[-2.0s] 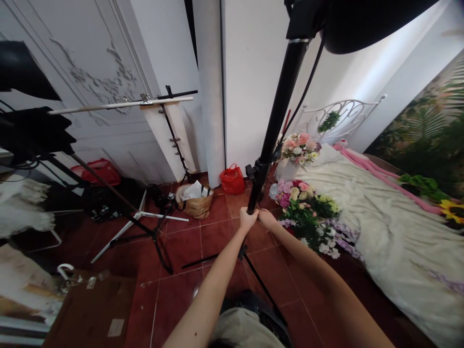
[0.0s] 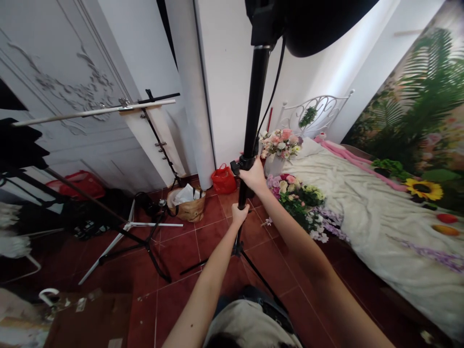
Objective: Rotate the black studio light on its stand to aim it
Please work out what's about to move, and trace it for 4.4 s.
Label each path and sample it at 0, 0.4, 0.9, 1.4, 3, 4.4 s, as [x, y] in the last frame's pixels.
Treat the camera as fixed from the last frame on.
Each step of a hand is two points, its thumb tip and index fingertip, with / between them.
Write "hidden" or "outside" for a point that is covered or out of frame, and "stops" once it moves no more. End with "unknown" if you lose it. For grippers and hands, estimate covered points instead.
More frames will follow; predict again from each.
black dome-reflector lamp on stand: [304, 19] [324, 14] [279, 103] [275, 120] [281, 121] [286, 117]
left hand: [249, 206]/[246, 210] [250, 214]/[246, 207] [250, 216]/[246, 209] [251, 214]/[247, 210] [250, 217]/[245, 210] [245, 220]/[245, 216]
right hand: [233, 167]/[242, 151] [236, 169]/[247, 163] [236, 202]/[238, 200] [243, 218]/[245, 202] [245, 205]/[247, 211] unknown

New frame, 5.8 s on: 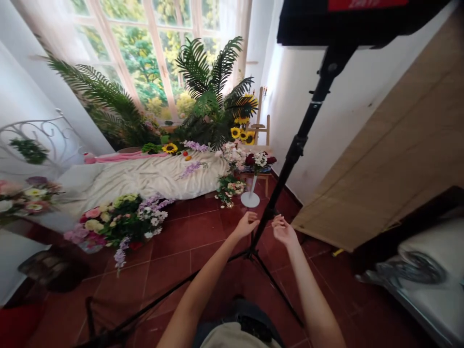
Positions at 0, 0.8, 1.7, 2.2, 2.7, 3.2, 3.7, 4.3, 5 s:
black ZHEYU studio light on stand: [348, 17] [334, 27] [332, 37] [334, 40] [340, 37] [312, 108] [302, 132] stops
left hand: [259, 222]/[257, 217] [283, 194]/[279, 199] [283, 193]/[279, 199] [284, 194]/[280, 198] [285, 200]/[280, 198] unknown
right hand: [281, 220]/[281, 216] [285, 212]/[285, 208] [285, 212]/[282, 216] [298, 174]/[307, 164] [283, 150]/[287, 154] [275, 188]/[276, 187] [273, 198]/[274, 193] [281, 225]/[280, 213] [283, 217]/[281, 210]

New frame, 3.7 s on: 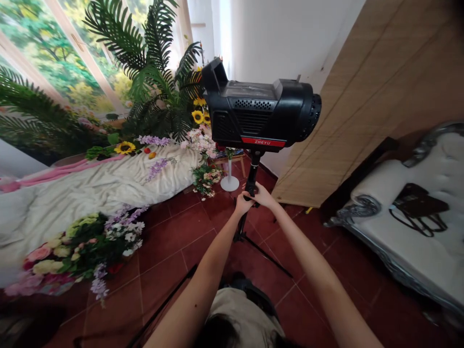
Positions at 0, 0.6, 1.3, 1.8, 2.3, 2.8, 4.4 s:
left hand: [257, 199]/[255, 198] [256, 196]/[253, 197] [256, 197]/[253, 197] [256, 196]/[253, 198] [257, 196]/[253, 198] [258, 196]/[253, 198] outside
right hand: [245, 194]/[245, 187] [258, 219]/[255, 208] [259, 210]/[255, 203] [259, 201]/[260, 199] [261, 205]/[261, 205] [260, 206]/[260, 205] unknown

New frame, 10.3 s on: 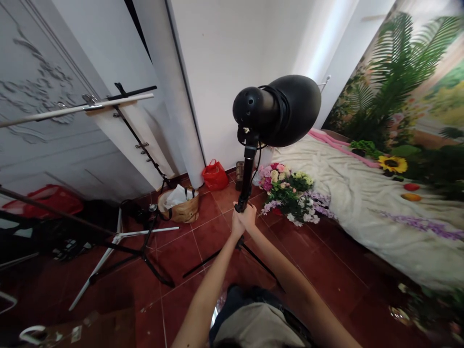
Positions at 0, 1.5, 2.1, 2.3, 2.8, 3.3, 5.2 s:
black dome-reflector lamp on stand: [277, 110] outside [327, 2] [326, 4] [321, 13] hidden [324, 15]
left hand: [247, 214]/[245, 209] [249, 197]/[246, 205] [249, 199]/[248, 203] [248, 199]/[247, 205] [249, 200]/[247, 206] stops
right hand: [236, 205]/[237, 207] [255, 216]/[252, 207] [251, 203]/[247, 203] [252, 199]/[250, 202] [245, 199]/[246, 199] [245, 201]/[247, 204] [239, 250]/[240, 260]

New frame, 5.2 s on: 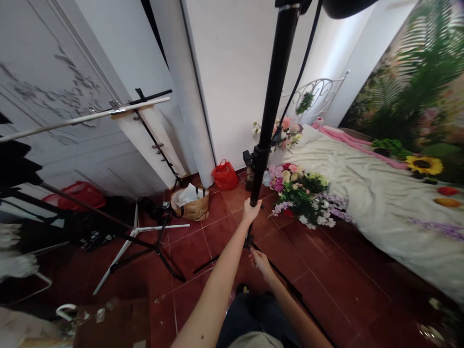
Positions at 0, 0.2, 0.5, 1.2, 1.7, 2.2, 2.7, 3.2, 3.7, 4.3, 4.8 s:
black dome-reflector lamp on stand: [344, 7] outside outside hidden hidden hidden hidden hidden hidden hidden hidden
left hand: [262, 200]/[259, 204] [262, 201]/[259, 204] [264, 206]/[260, 204] outside unknown
right hand: [250, 246]/[251, 256] [253, 256]/[256, 267] [296, 273]/[296, 285] unknown

